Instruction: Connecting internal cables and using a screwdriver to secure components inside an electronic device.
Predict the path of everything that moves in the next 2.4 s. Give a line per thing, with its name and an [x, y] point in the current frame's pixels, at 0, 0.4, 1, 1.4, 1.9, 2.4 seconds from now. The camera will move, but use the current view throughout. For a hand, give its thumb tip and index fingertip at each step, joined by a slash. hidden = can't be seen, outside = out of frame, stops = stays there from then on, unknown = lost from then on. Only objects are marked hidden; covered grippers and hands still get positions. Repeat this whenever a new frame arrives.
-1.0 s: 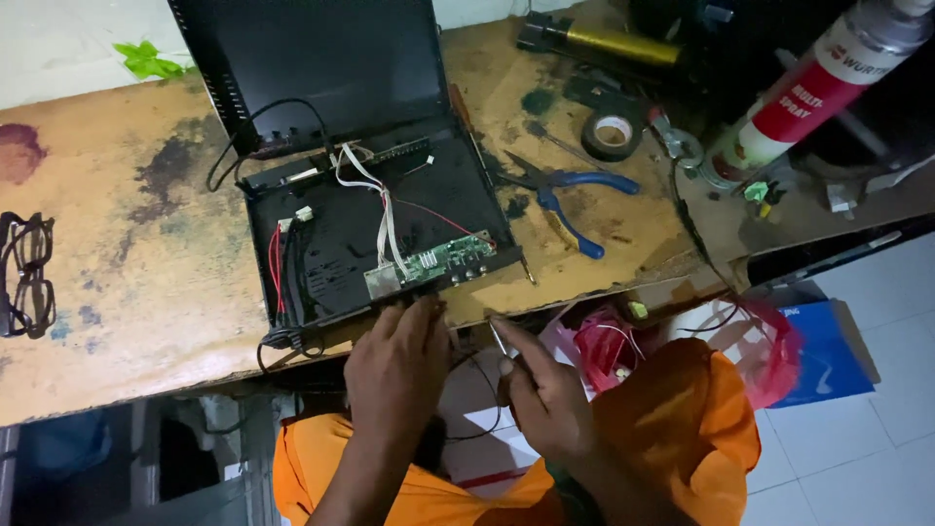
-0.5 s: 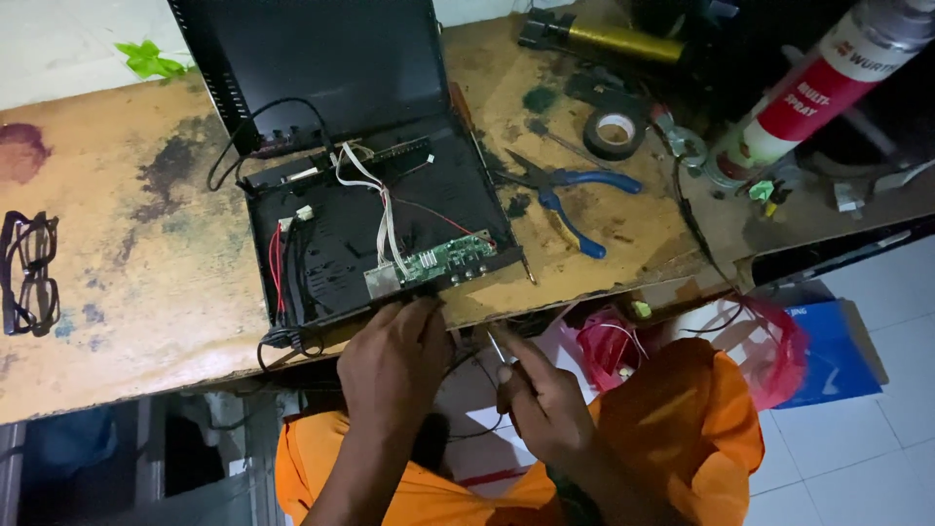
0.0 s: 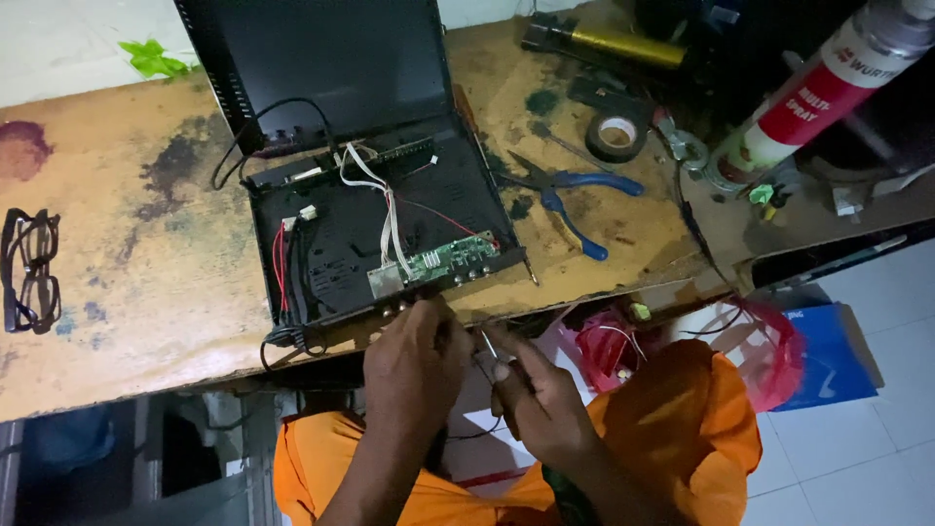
left hand: [458, 329]/[447, 332] [462, 336]/[449, 325] [460, 327]/[462, 329] [464, 314]/[473, 311] [468, 317]/[480, 311] [473, 320]/[481, 330]

